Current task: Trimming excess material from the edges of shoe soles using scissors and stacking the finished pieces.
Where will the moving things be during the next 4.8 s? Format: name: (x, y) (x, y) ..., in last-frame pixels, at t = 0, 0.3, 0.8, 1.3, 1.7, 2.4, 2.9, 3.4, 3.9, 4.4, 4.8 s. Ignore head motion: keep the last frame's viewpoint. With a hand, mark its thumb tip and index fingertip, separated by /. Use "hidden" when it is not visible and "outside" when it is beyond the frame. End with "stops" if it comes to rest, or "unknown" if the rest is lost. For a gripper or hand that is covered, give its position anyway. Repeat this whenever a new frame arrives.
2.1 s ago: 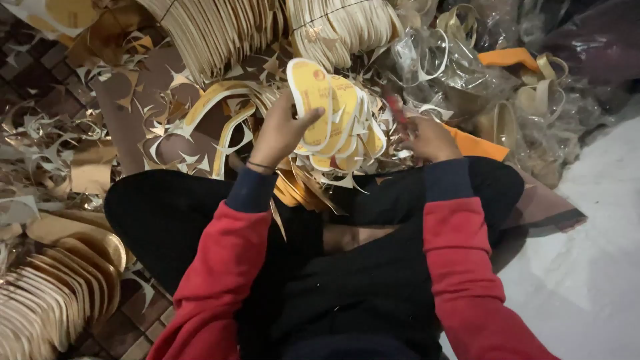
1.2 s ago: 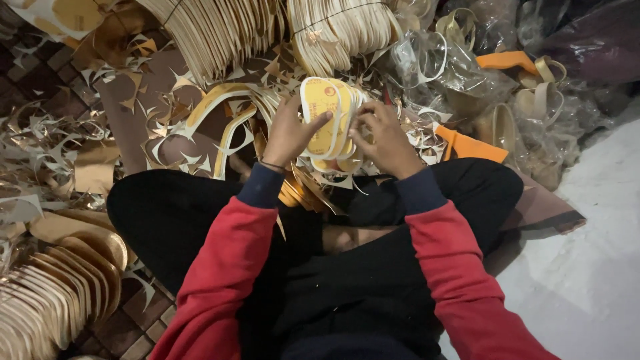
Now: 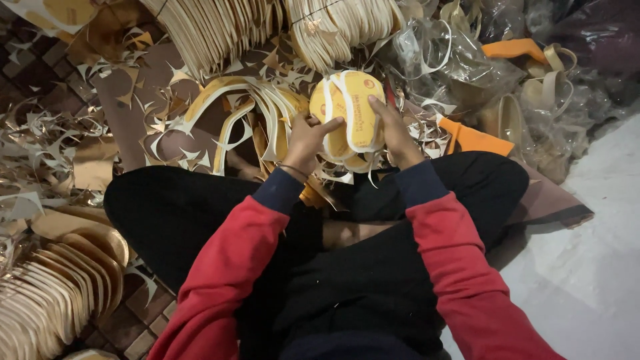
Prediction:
thick stack of yellow and white soles: (355, 112) (355, 112) (353, 116) (385, 83) (340, 84) (301, 67) (341, 92) (338, 104) (329, 105) (327, 97) (341, 114)
left hand: (350, 118)/(324, 113) (342, 128)/(324, 98) (348, 113)/(340, 102) (391, 122)/(351, 91) (348, 91)/(332, 87) (308, 78)/(310, 59) (362, 138)/(325, 81) (363, 117)/(325, 87) (348, 104)/(322, 90) (352, 95)/(322, 74) (320, 82)/(350, 91)
right hand: (362, 95)/(357, 97) (356, 101)/(346, 105) (341, 129)/(354, 107) (391, 100)/(399, 73) (377, 103)/(365, 125) (385, 88)/(385, 87) (352, 117)/(355, 90) (402, 99)/(384, 79) (383, 185)/(379, 155) (387, 137)/(387, 90) (340, 89)/(355, 64)

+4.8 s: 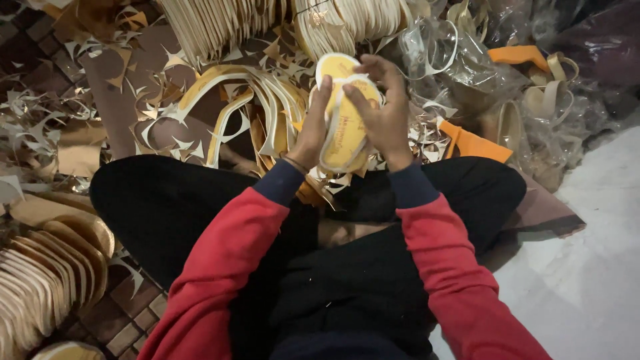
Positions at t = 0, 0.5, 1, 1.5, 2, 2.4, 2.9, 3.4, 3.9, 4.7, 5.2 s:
thick stack of yellow and white soles: (347, 112) (339, 92) (328, 76) (290, 69) (314, 70) (357, 103) (285, 54) (293, 52) (268, 45) (368, 106) (366, 100)
left hand: (327, 77)/(357, 89) (359, 89)/(328, 69) (351, 87)/(329, 66) (307, 60)/(302, 47) (307, 60)/(326, 53) (374, 116)/(363, 92) (260, 50)/(264, 23) (280, 57)/(278, 26) (267, 52)/(275, 19) (340, 93)/(372, 93) (380, 127)/(364, 83)
right hand: (348, 86)/(364, 61) (382, 97)/(355, 78) (373, 95)/(398, 67) (318, 137)/(313, 139) (390, 98)/(381, 126) (449, 76)/(426, 115) (357, 102)/(356, 99) (347, 106)/(360, 97) (419, 92)/(412, 64) (381, 78)/(394, 62) (402, 90)/(397, 54)

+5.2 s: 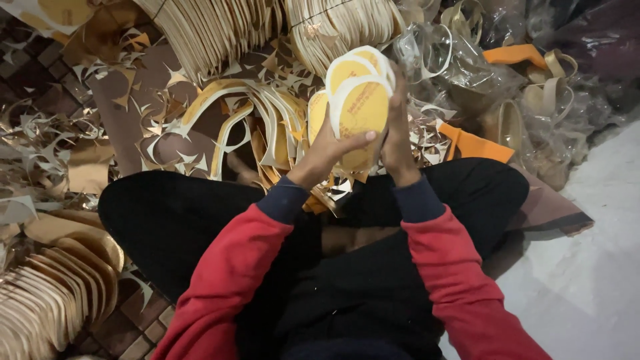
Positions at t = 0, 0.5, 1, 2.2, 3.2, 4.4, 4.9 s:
thick stack of yellow and white soles: (359, 108) (295, 82) (280, 90) (359, 118) (351, 127) (366, 103) (259, 86)
left hand: (374, 135)/(357, 92) (295, 78)/(296, 61) (284, 72)/(279, 64) (379, 130)/(355, 103) (359, 154)/(357, 124) (343, 132)/(356, 115) (275, 67)/(263, 68)
right hand: (393, 98)/(388, 62) (358, 128)/(355, 121) (290, 170)/(297, 165) (435, 77)/(418, 117) (399, 106)/(399, 126) (390, 83)/(372, 70) (333, 129)/(352, 110)

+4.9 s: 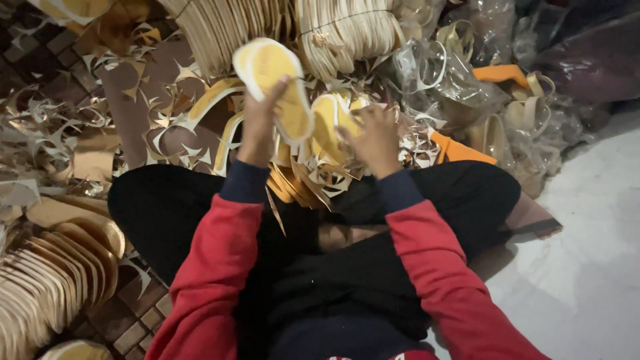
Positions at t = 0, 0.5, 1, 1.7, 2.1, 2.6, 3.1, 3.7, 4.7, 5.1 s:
thick stack of yellow and white soles: (274, 88) (271, 87) (267, 81) (277, 92) (277, 90) (277, 90) (280, 95) (285, 93) (338, 154) (338, 154)
small bunch of yellow and white soles: (338, 125) (336, 125) (338, 121) (335, 121) (333, 111) (340, 130) (347, 146) (366, 124) (371, 98) (372, 83)
left hand: (291, 72)/(278, 72) (281, 76)/(271, 63) (289, 82)/(266, 57) (300, 92)/(273, 66) (301, 93)/(270, 65) (300, 92)/(270, 69) (300, 93)/(276, 74) (304, 90)/(280, 70) (345, 132)/(331, 102) (327, 137)/(334, 130)
right hand: (335, 131)/(353, 115) (334, 138)/(346, 121) (340, 135)/(338, 116) (339, 155)/(337, 100) (338, 112)/(341, 96) (344, 131)/(311, 123) (363, 141)/(352, 135) (358, 123)/(360, 119) (377, 84)/(364, 78) (381, 78)/(379, 66)

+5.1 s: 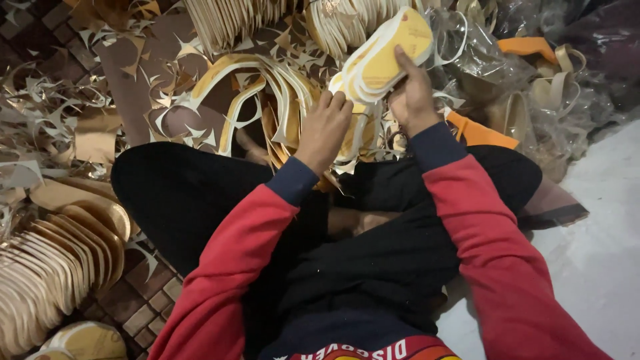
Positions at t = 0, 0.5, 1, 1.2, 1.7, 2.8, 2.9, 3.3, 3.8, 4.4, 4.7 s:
thick stack of yellow and white soles: (350, 130) (350, 130) (350, 130) (352, 124) (353, 120) (348, 123) (349, 122) (354, 93) (352, 75) (348, 86) (357, 94)
small bunch of yellow and white soles: (386, 57) (363, 74) (351, 85) (353, 90) (353, 96) hidden hidden hidden hidden hidden hidden
left hand: (337, 117)/(344, 110) (329, 102)/(346, 89) (320, 97)/(336, 69) (331, 86)/(331, 89) (338, 96)/(333, 96) (361, 95)/(325, 82) (366, 107)/(330, 80) (337, 67)/(350, 66) (349, 80)/(345, 57) (375, 95)/(319, 61) (384, 106)/(328, 61)
right hand: (397, 50)/(394, 39) (358, 74)/(367, 54) (349, 95)/(370, 62) (361, 81)/(367, 66) (357, 96)/(371, 61) (373, 97)/(386, 105) (364, 113)/(373, 121) (372, 86)/(369, 70) (393, 83)/(386, 41) (362, 88)/(365, 78) (373, 87)/(375, 87)

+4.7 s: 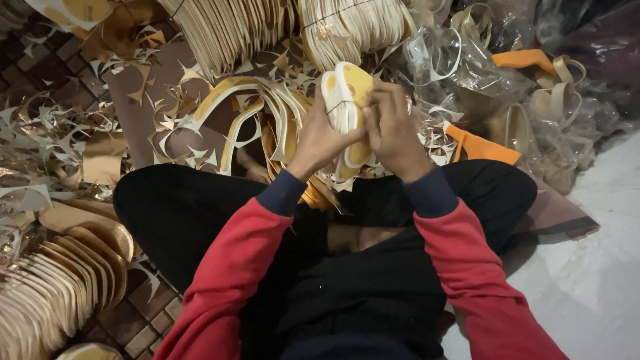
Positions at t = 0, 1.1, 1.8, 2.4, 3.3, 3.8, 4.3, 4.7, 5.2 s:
thick stack of yellow and white soles: (348, 115) (346, 85) (329, 78) (293, 84) (294, 87) (307, 93) (370, 172) (362, 174) (362, 174)
thin bunch of yellow and white soles: hidden (345, 156) (345, 156) (348, 116) (347, 133) (401, 76) (405, 70) (370, 123) (361, 116)
left hand: (377, 125)/(322, 82) (359, 139)/(335, 74) (351, 103)/(338, 76) (303, 74)/(297, 58) (303, 74)/(294, 57) (319, 87)/(305, 69) (396, 206)/(381, 139) (354, 135)/(351, 77) (356, 137)/(347, 107)
right hand: (366, 106)/(368, 106) (428, 98)/(381, 81) (413, 86)/(374, 80) (331, 134)/(364, 97) (325, 151)/(331, 107) (419, 79)/(419, 65) (424, 79)/(429, 64) (375, 127)/(374, 105) (396, 78)/(394, 85)

